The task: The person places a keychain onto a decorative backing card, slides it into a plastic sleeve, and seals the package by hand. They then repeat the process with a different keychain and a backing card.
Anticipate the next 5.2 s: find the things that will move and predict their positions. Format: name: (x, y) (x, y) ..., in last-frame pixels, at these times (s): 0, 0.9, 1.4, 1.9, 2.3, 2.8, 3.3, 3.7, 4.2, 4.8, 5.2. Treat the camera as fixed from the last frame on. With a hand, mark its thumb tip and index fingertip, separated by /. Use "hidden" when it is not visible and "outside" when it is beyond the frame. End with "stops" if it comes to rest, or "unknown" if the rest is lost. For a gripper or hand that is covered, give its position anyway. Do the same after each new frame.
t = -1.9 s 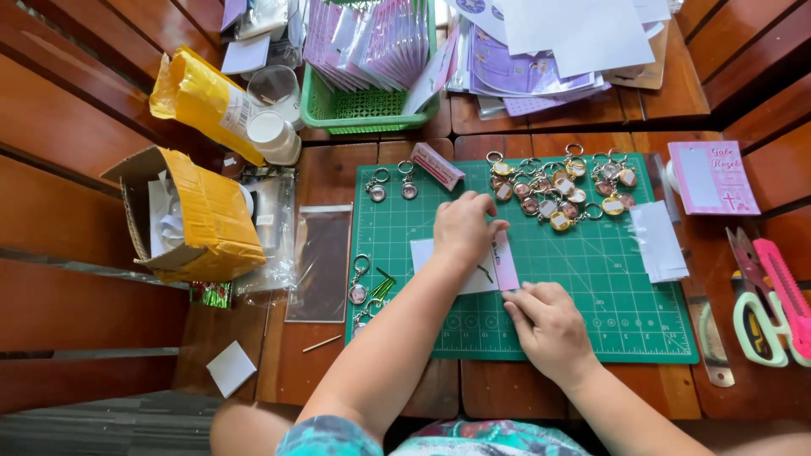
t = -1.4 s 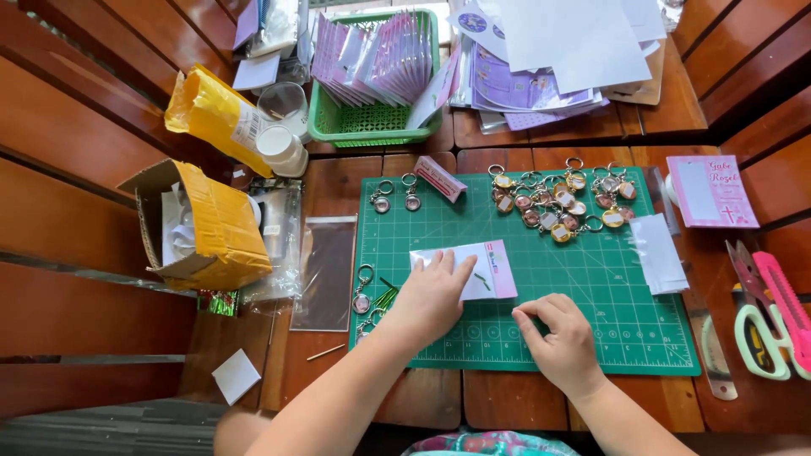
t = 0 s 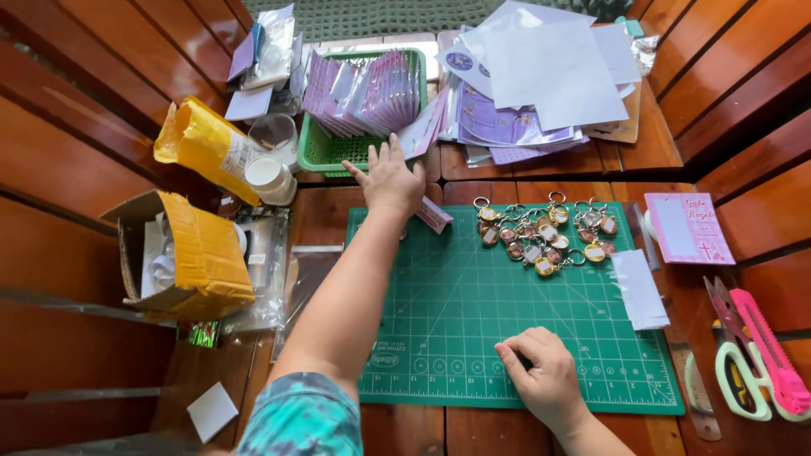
green twist tie: hidden hidden hidden hidden hidden hidden hidden hidden (372, 291) (464, 274) (469, 281)
left hand: (417, 166)/(393, 136) (372, 330)/(357, 334) (366, 327)/(361, 339) (363, 332)/(357, 342) (373, 334)/(356, 333) (357, 331)/(358, 332) (357, 328)/(360, 331) (361, 324)/(358, 328) (371, 300)/(377, 295) (455, 256)/(467, 263) (472, 267)/(476, 269)
right hand: (499, 347)/(502, 357) (491, 356)/(491, 353) (491, 357)/(490, 352) (491, 357)/(490, 353) (492, 357)/(491, 354) (492, 357)/(491, 354) (492, 356)/(491, 353) (492, 356)/(491, 354) (493, 355)/(492, 351) (476, 290)/(476, 273) (472, 287)/(470, 280)

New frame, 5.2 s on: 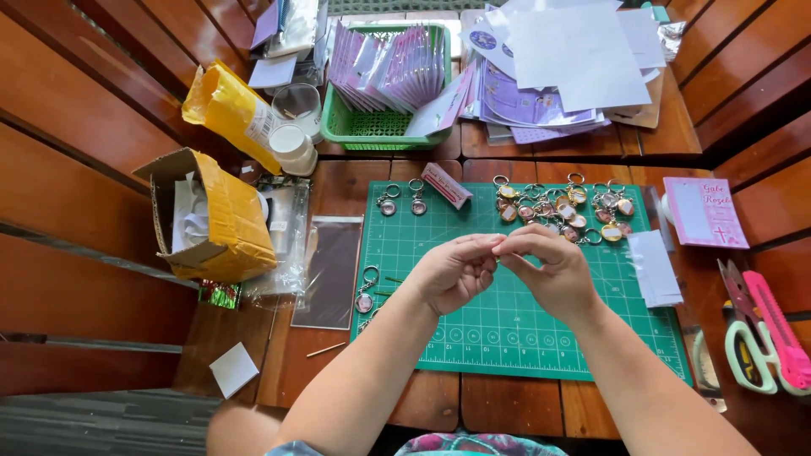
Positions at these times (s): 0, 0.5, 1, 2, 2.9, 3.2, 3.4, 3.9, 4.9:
green twist tie: (494, 251) (506, 250) (505, 252) (551, 262) (559, 228) (550, 205) (556, 208) hidden hidden
metal keychain with round photo pendant: (506, 204) (506, 204) (506, 204) (505, 207) (504, 213) (539, 218) (550, 218) (683, 235) outside
left hand: (497, 238)/(500, 240) (506, 246)/(505, 237) (505, 250)/(507, 243) (498, 168)/(499, 176) (500, 183)/(505, 184) (534, 206)/(535, 205) (555, 216)/(555, 211) (673, 259)/(676, 237) (686, 211)/(681, 176)
right hand: (498, 255)/(497, 248) (510, 250)/(512, 246) (503, 254)/(508, 251) (548, 269)/(554, 257) (559, 233)/(568, 222) (559, 203)/(568, 196) (560, 203)/(565, 200) (703, 217)/(705, 216) outside

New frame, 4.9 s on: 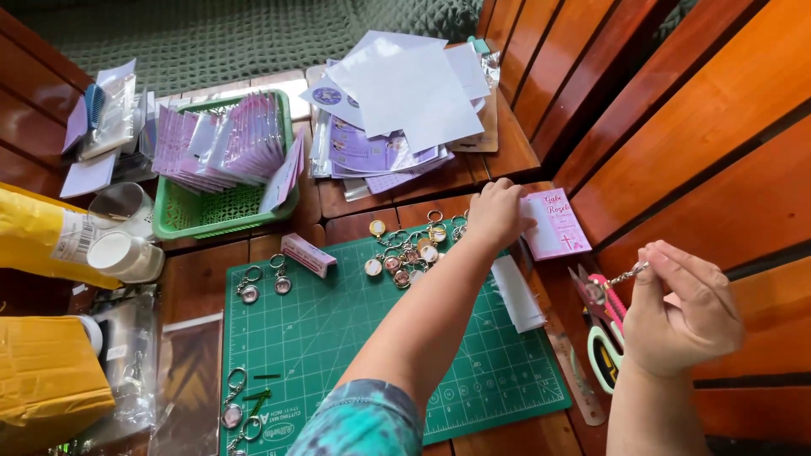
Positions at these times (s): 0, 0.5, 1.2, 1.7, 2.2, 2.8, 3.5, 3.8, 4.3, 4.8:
metal keychain with round photo pendant: (618, 279) (615, 279) (476, 286) (449, 323) (426, 322) (410, 309) (402, 284) (407, 313) (402, 324) (393, 304)
pink backing card with cross: (554, 224) (553, 220) (513, 297) (477, 324) (457, 302) (439, 295) (426, 275) (431, 296) (430, 310) (425, 295)
left hand: (535, 223)/(524, 191) (532, 210)/(527, 195) (489, 249)/(493, 250) (462, 321)/(459, 283) (434, 272)/(451, 271) (419, 274)/(430, 260) (410, 275)/(411, 245) (411, 280)/(421, 259) (414, 274)/(415, 266) (404, 270)/(397, 255)
right hand: (648, 248)/(652, 255) (642, 243)/(650, 249) (506, 250)/(509, 257) (474, 266)/(476, 264) (460, 281)/(452, 282) (430, 272)/(426, 284) (422, 268)/(417, 279) (422, 270)/(430, 249) (420, 284)/(423, 255) (417, 274)/(416, 256)

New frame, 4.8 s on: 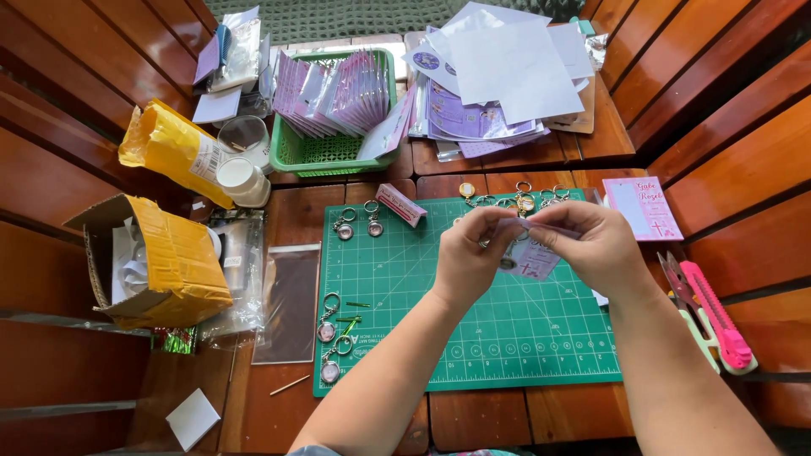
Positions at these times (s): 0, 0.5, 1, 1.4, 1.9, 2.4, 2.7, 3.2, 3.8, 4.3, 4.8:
metal keychain with round photo pendant: (511, 253) (507, 256) (511, 263) (506, 268) (506, 272) (511, 268) (510, 267) (512, 260) (507, 270) (505, 278) (496, 292)
pink backing card with cross: (531, 255) (525, 253) (529, 262) (524, 265) (523, 270) (526, 264) (528, 264) (531, 262) (524, 266) (522, 273) (512, 286)
left hand: (518, 228)/(515, 212) (520, 233)/(513, 226) (521, 236)/(514, 226) (521, 241)/(514, 232) (524, 244)/(515, 236) (524, 241)/(513, 233) (527, 239)/(529, 220) (516, 239)/(511, 234) (520, 236)/(520, 234) (518, 245)/(517, 243) (503, 260)/(500, 262)
right hand: (528, 233)/(531, 216) (520, 236)/(507, 217) (526, 234)/(516, 222) (526, 241)/(515, 225) (526, 241)/(521, 227) (531, 245)/(526, 233) (531, 245)/(527, 240) (531, 241)/(526, 238) (530, 236)/(526, 241) (524, 247)/(523, 249) (511, 262)/(512, 264)

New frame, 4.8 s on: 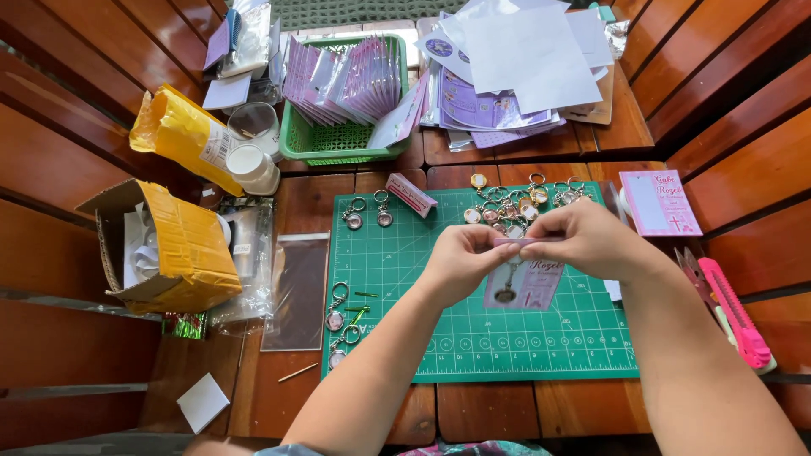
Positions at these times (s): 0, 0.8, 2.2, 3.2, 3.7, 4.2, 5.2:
metal keychain with round photo pendant: (508, 284) (441, 275) (436, 258) stops
pink backing card with cross: (525, 277) (451, 269) (445, 262) stops
left hand: (516, 252)/(513, 253) (430, 239)/(424, 237) (422, 250)/(426, 244) (442, 265)/(444, 259) (440, 263)/(442, 258) (442, 263)/(443, 258) (424, 263)/(423, 263)
right hand: (524, 253)/(526, 256) (439, 240)/(440, 224) (441, 281)/(437, 262) (445, 273)/(439, 249) stops

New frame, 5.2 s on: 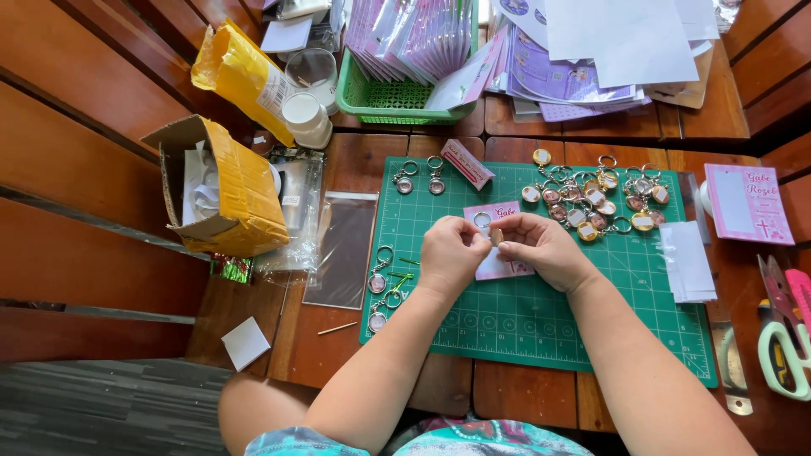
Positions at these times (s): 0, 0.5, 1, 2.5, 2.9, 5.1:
small white adhesive liner: (487, 238) (175, 184) hidden hidden hidden hidden
left hand: (477, 238)/(475, 238) (185, 182)/(185, 186) (405, 203)/(412, 200) (474, 229)/(486, 217) (472, 230)/(486, 217) (362, 240)/(353, 229)
right hand: (498, 248)/(494, 224) (495, 248)/(489, 223) (490, 254)/(485, 228) (493, 271)/(481, 255) (490, 272)/(482, 258) unknown

